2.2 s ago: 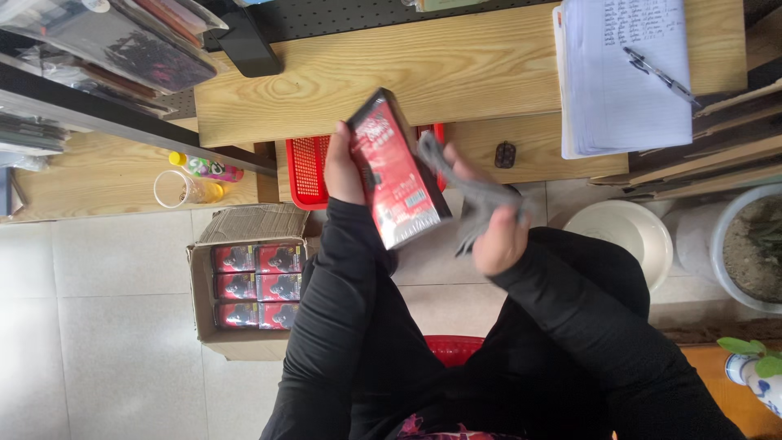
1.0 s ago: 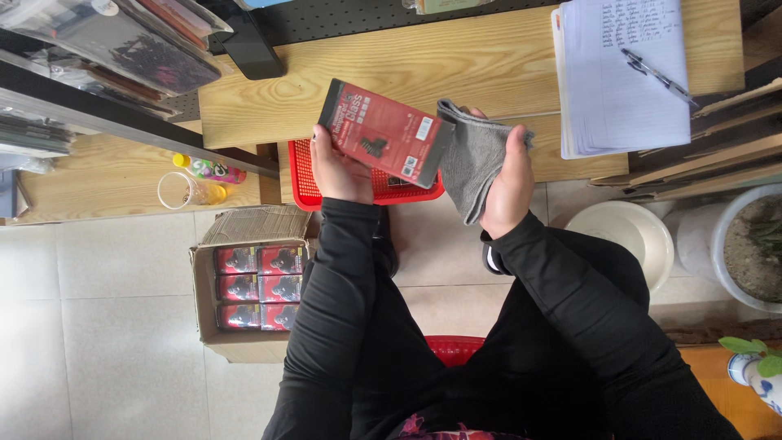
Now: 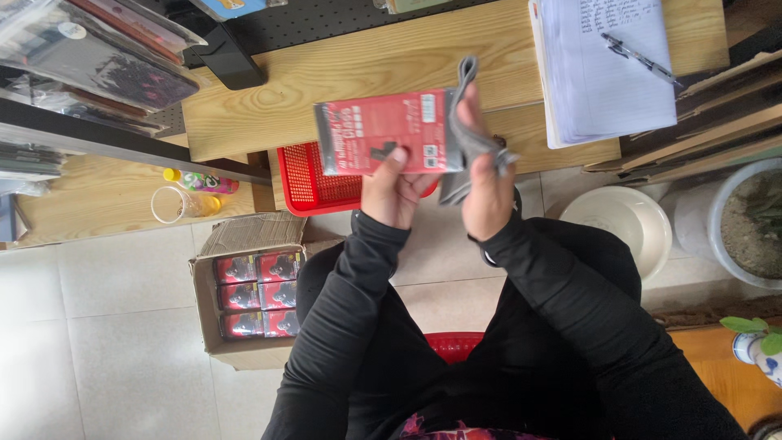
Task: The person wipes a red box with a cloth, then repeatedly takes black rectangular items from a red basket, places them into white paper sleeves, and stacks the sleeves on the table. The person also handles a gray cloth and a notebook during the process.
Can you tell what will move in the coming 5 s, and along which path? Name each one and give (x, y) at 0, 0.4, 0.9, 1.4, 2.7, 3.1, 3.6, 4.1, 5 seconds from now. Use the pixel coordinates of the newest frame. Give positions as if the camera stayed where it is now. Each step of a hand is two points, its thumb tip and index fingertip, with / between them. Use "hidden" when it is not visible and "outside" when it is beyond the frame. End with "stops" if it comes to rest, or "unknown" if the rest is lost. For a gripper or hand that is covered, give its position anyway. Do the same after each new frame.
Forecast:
red and black gorilla box: (389, 133) (357, 123) (357, 131) (369, 134) (382, 124) (370, 150) (441, 202) (374, 145) (444, 194)
gray cloth: (470, 134) (429, 181) (480, 133) (449, 168) (462, 152) (392, 203) (447, 126) (443, 147) (454, 117)
left hand: (404, 154)/(403, 134) (358, 142)/(373, 136) (383, 152)/(354, 125) (407, 150)/(361, 121) (354, 127)/(370, 128) (334, 148)/(377, 124) (428, 170)/(451, 136) (323, 129)/(355, 106) (433, 162)/(452, 136)
right hand: (491, 168)/(465, 109) (444, 219)/(417, 168) (546, 99)/(481, 82) (444, 156)/(445, 125) (419, 171)/(444, 132) (368, 268)/(345, 226) (446, 153)/(449, 89) (441, 164)/(450, 118) (473, 112)/(450, 82)

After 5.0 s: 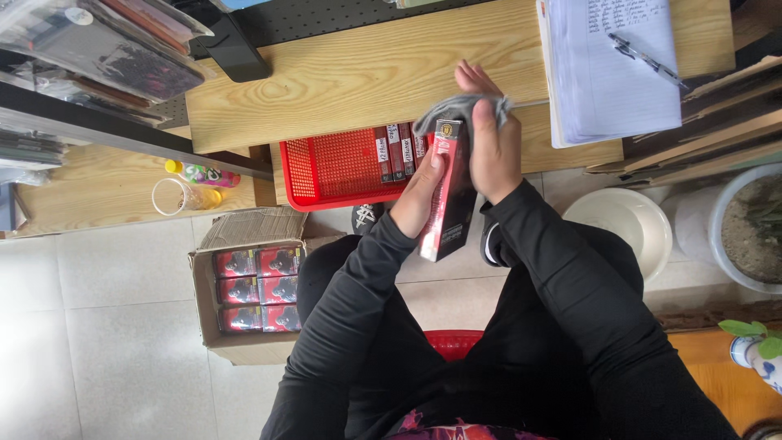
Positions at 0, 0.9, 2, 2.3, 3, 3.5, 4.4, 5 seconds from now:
red and black gorilla box: (450, 191) (410, 146) (414, 163) (423, 166) (436, 170) (342, 125) (376, 138) (398, 150)
gray cloth: (462, 112) (411, 179) (483, 112) (478, 144) (475, 137) (436, 179) (426, 167) (467, 131)
left hand: (440, 158)/(459, 132) (363, 126)/(407, 129) (386, 151)/(413, 131) (428, 188)/(423, 122) (429, 193)/(443, 132) (285, 123)/(343, 88) (322, 124)/(356, 92) (381, 133)/(388, 120)
right hand: (482, 108)/(459, 77) (383, 238)/(379, 178) (534, 78)/(491, 70) (521, 195)/(473, 117) (488, 157)/(455, 112) (455, 245)/(416, 176) (422, 177)/(413, 140) (492, 123)/(493, 125)

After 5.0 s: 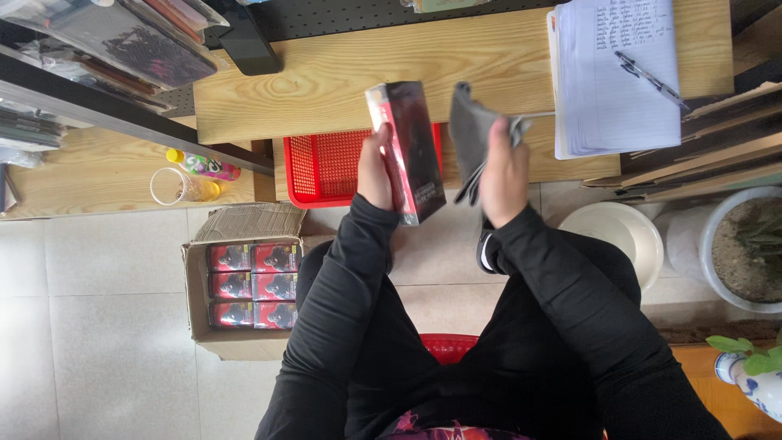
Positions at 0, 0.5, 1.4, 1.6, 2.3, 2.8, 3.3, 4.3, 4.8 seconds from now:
red and black gorilla box: (407, 152) (399, 148) (360, 135) (362, 138) (366, 136) (375, 137) (395, 136) (432, 133) (425, 130)
gray cloth: (477, 137) (423, 171) (416, 208) (429, 193) (510, 95) (509, 80) (505, 82) (511, 77) (511, 77)
left hand: (391, 134)/(398, 121) (381, 129)/(383, 101) (308, 126)/(314, 114) (321, 146)/(329, 118) (318, 148)/(359, 111) (336, 137)/(358, 106) (354, 127)/(371, 95) (418, 143)/(403, 102) (444, 166)/(403, 99)
right hand: (503, 130)/(502, 133) (421, 201)/(410, 160) (423, 246)/(413, 184) (434, 214)/(440, 154) (572, 72)/(536, 67) (523, 98)/(528, 104) (486, 106)/(497, 84) (453, 126)/(457, 97) (430, 156)/(448, 127)

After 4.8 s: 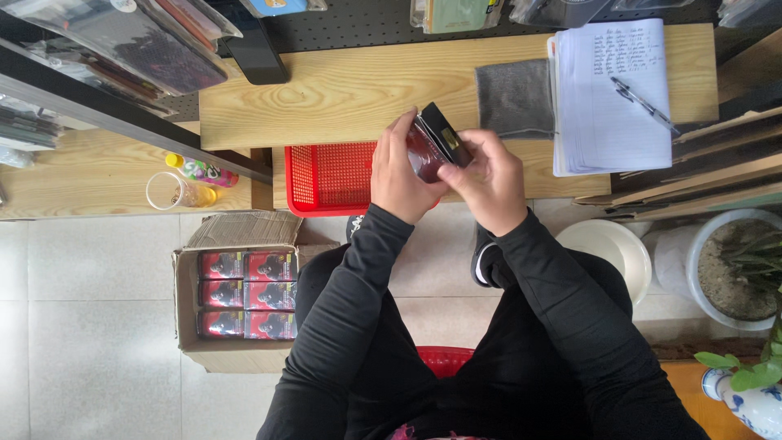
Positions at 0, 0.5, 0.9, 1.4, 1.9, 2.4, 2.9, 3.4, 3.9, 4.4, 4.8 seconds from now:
red and black gorilla box: (433, 145) (442, 156) (456, 158) (441, 148) (455, 128) (419, 149) (373, 120) (434, 113) (416, 104) (421, 115) (401, 114)
stack of white paper sleeves: hidden hidden hidden (437, 140) (435, 150) (434, 159) hidden hidden hidden hidden (469, 143)
left hand: (449, 181)/(412, 115) (449, 196)/(444, 129) (465, 202)/(447, 129) (450, 194)/(425, 114) (416, 212)/(401, 105) (367, 123)/(390, 122) (334, 125)/(321, 133) (389, 136)/(358, 115) (371, 132)/(341, 108) (387, 141)/(358, 116) (353, 131)/(324, 115)
right hand: (438, 170)/(456, 144) (471, 157)/(477, 141) (488, 129)/(493, 114) (457, 172)/(449, 150) (472, 154)/(491, 147) (452, 179)/(469, 176) (463, 170)/(464, 142) (494, 130)/(489, 111) (513, 116)/(471, 116) (504, 123)/(464, 124) (468, 128)/(469, 125)

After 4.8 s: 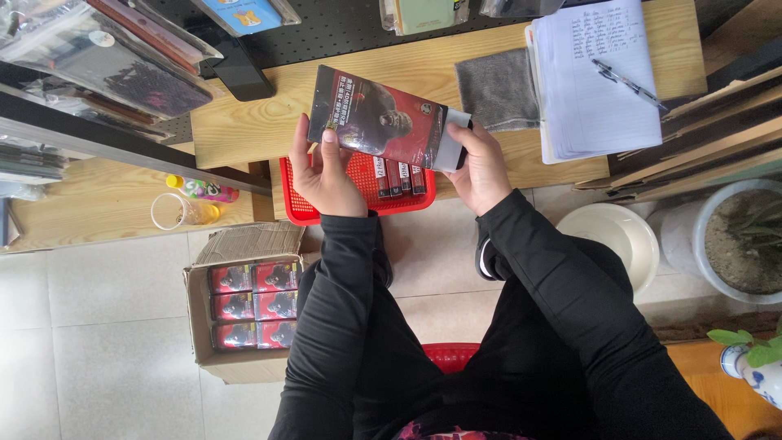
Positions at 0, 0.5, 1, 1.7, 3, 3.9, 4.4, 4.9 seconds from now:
red and black gorilla box: (380, 117) (301, 114) (308, 111) (324, 110) stops
stack of white paper sleeves: (450, 139) (458, 114) (477, 92) (454, 117) (389, 83) (378, 87) (378, 92) (376, 94)
left hand: (332, 138)/(303, 125) (258, 148)/(245, 151) (303, 159)/(309, 158) (337, 156)/(324, 173) (413, 104)/(396, 83) (406, 120)/(376, 76) (409, 122)/(377, 77) (407, 129)/(376, 75)
right hand: (446, 125)/(448, 122) (488, 110)/(500, 101) (517, 91)/(531, 93) (491, 105)/(509, 98) (427, 98)/(424, 74) (414, 105)/(428, 72) (420, 110)/(424, 78) (422, 112)/(422, 79)

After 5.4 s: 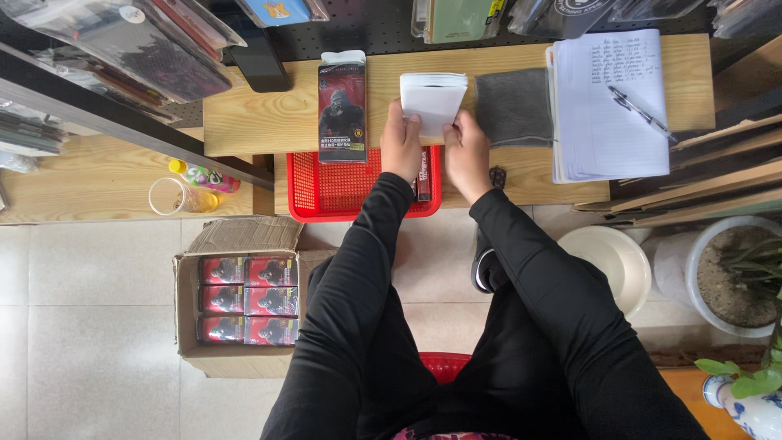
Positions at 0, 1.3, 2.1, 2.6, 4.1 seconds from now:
single white paper sleeve: hidden hidden (428, 112) (428, 120) (411, 186)
left hand: (412, 119)/(414, 102) (428, 145)/(406, 117) (370, 151)/(346, 120) (374, 137)/(343, 105) (361, 158)/(443, 156)
right hand: (448, 129)/(445, 115) (449, 140)/(453, 128) (440, 147)/(460, 149) (452, 146)/(460, 152) (412, 231)/(416, 249)

